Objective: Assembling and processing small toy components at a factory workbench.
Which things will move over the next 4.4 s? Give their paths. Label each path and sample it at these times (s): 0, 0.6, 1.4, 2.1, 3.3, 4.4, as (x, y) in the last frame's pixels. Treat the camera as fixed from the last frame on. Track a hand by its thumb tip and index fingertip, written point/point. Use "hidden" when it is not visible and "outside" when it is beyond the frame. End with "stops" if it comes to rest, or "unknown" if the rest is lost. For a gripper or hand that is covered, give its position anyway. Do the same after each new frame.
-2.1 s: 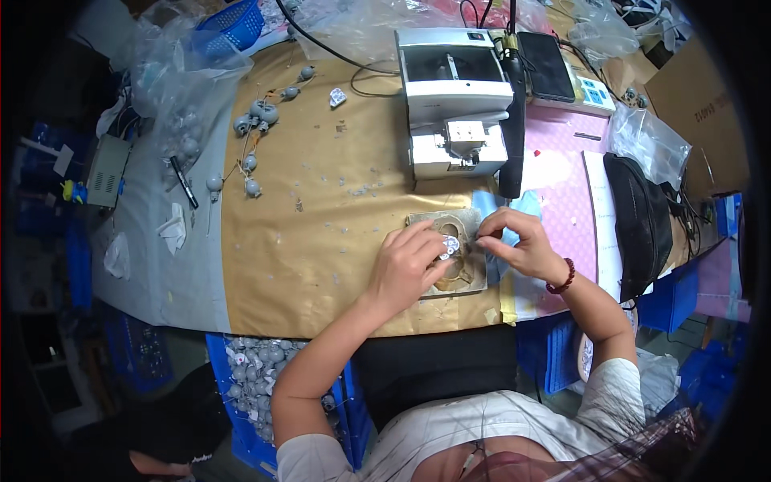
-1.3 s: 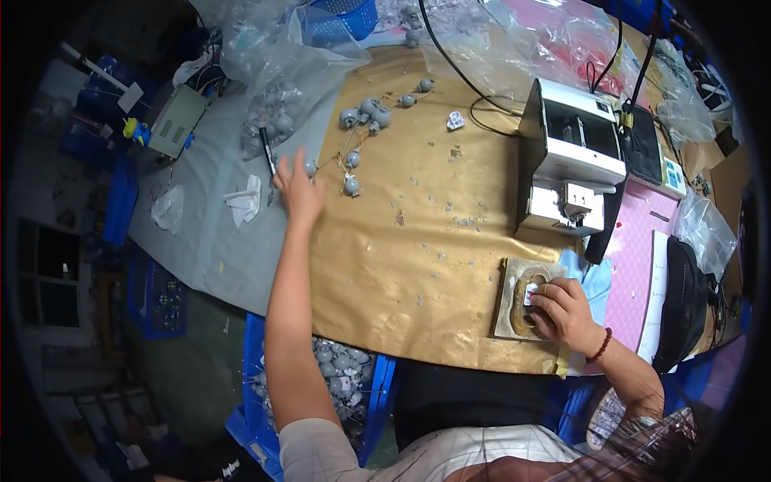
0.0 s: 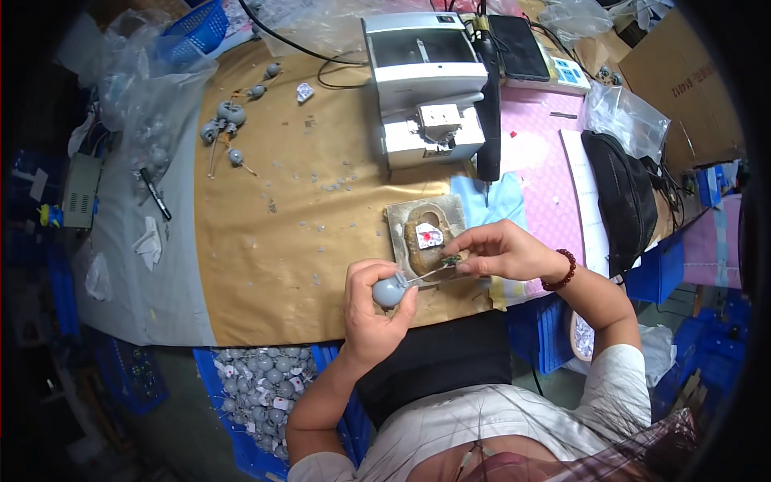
gray wired ball toy part: (388, 292) (392, 284) (399, 272) (482, 247) (424, 219) (434, 218)
left hand: (404, 289)/(388, 271) (414, 285)/(405, 268) (414, 275)/(413, 254) (415, 269)/(427, 239) (418, 266)/(425, 245) (427, 241)/(426, 223)
right hand: (462, 275)/(444, 255) (452, 257)/(439, 246) (448, 255)/(433, 237) (483, 259)/(477, 236) (425, 235)/(448, 217) (484, 115)/(505, 88)

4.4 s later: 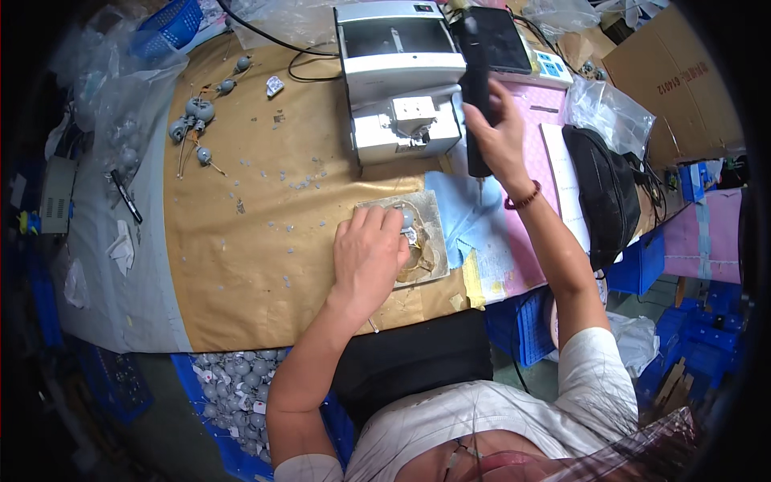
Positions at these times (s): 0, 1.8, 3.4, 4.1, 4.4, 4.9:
black electric screwdriver: (477, 99) (484, 205) (465, 104) stops
white plastic toy housing: (408, 236) hidden (392, 251) (376, 306) (320, 373) hidden
gray wired ball toy part: (406, 219) hidden (391, 237) (376, 290) (315, 358) hidden
left hand: (400, 241)/(398, 222) (399, 238)/(393, 217) (387, 256)/(377, 238) (373, 313)/(364, 290) (317, 382)/(303, 362) (247, 422)/(237, 408)
right hand: (459, 108)/(483, 81) (391, 244)/(399, 179) (399, 196)/(388, 187) (353, 238)/(348, 243) (344, 281)/(332, 281) (513, 129)/(507, 116)

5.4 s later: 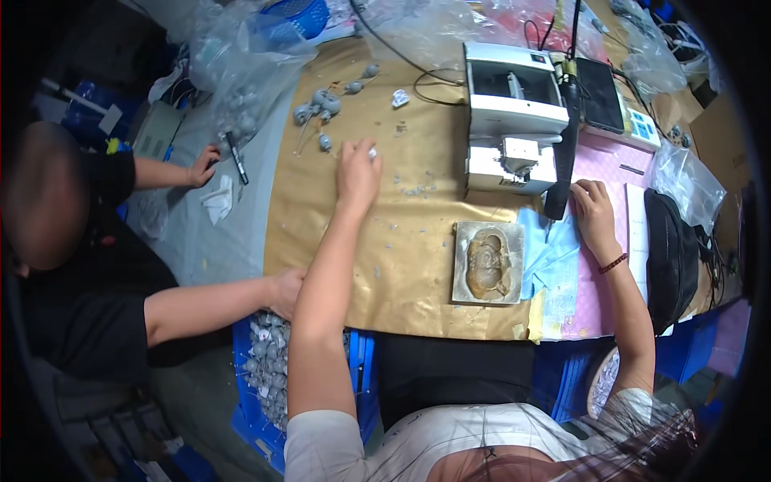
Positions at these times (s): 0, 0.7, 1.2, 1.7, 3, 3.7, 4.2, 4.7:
white plastic toy housing: (372, 153) (380, 201) (487, 267) (492, 256) stops
gray wired ball toy part: (353, 87) (353, 87) (353, 87) (353, 87) (351, 226) (466, 303) (464, 287) (534, 264)
left hand: (378, 162)/(371, 143) (376, 205)/(369, 189) (476, 274)/(480, 250) (418, 192)/(411, 165) (361, 184)/(374, 188) (477, 309)/(475, 286) (474, 291)/(475, 269) (475, 282)/(491, 257)
right hand: (579, 200)/(574, 186) (578, 199)/(573, 187) (562, 223)/(564, 213) (496, 270)/(496, 259) (497, 267)/(495, 245) (505, 284)/(497, 269) (505, 284)/(493, 261) (552, 270)/(545, 242)

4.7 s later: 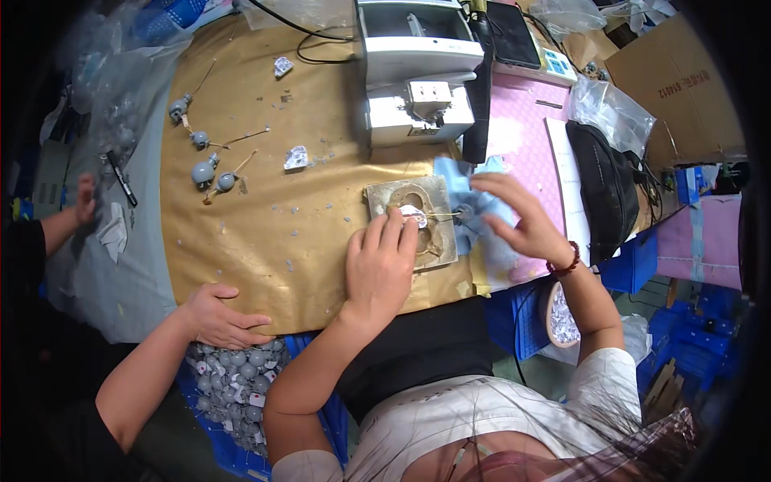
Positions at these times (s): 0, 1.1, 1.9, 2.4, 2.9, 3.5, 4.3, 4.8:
black electric screwdriver: (478, 94) (478, 94) (586, 48) (464, 41) (502, 111) (514, 169) (482, 91) (482, 91)
gray wired ball toy part: (464, 217) (416, 201) (418, 201) (416, 201) hidden hidden (419, 210) (418, 210)
left hand: (401, 251)/(412, 220) (409, 237)/(408, 216) (412, 228)/(410, 204) (412, 226)/(408, 203) (409, 227)/(406, 213) (412, 223)/(409, 208) (412, 230)/(410, 207) (409, 231)/(406, 206)
right hand: (486, 219)/(472, 191) (420, 218)/(420, 179) (487, 58)/(512, 42) (407, 82)/(431, 36) (407, 192)/(428, 120) (414, 212)/(440, 138) (419, 196)/(417, 185) (424, 164)/(418, 167)

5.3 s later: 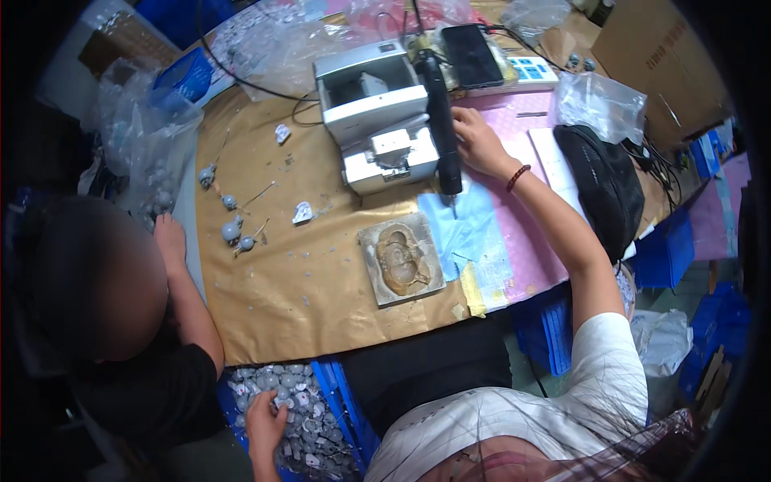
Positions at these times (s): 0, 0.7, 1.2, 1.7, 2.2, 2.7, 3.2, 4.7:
white plastic toy housing: (302, 213) (301, 213) (407, 254) (398, 253) (398, 253) (398, 253) (398, 253) (396, 246)
gray wired ball toy part: (230, 231) (230, 231) (230, 231) (234, 233) (242, 301) (331, 331) (379, 300) hidden
left hand: (285, 407)/(276, 396) (309, 223)/(294, 220) (407, 267)/(409, 247) (244, 229)/(229, 227) (225, 336)/(230, 299) (335, 342)/(338, 322) (394, 301)/(388, 285) (397, 289)/(400, 260)
right hand: (453, 139)/(444, 125) (446, 138)/(438, 125) (443, 133)/(436, 113) (438, 133)/(433, 117) (427, 238)/(420, 228) (413, 273)/(401, 243) (419, 271)/(410, 260) (427, 266)/(415, 257)

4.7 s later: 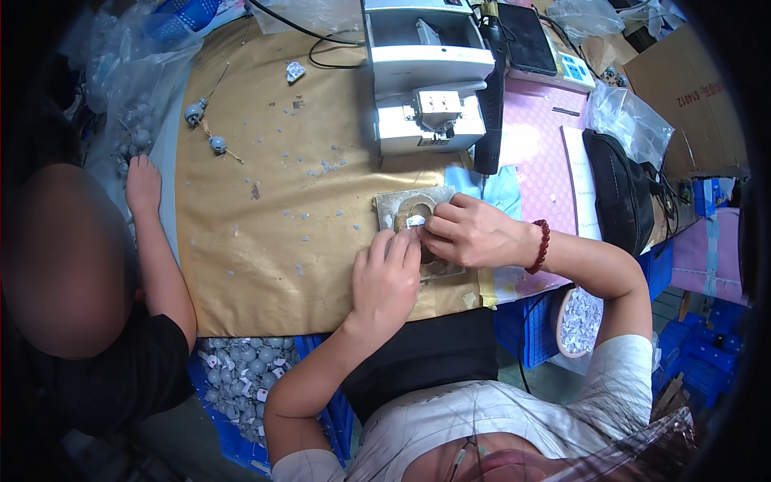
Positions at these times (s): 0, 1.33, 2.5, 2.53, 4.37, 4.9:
black electric screwdriver: (490, 102) (490, 102) (582, 48) (573, 39) (533, 204) (514, 97)
left hand: (406, 269)/(415, 238) (409, 262)/(419, 239) (419, 240)/(419, 216) stops
right hand: (446, 248)/(434, 236) (428, 225)/(430, 205) (496, 60)/(524, 26) (481, 52)/(508, 16) (424, 224)/(442, 173) (500, 133)/(518, 105)

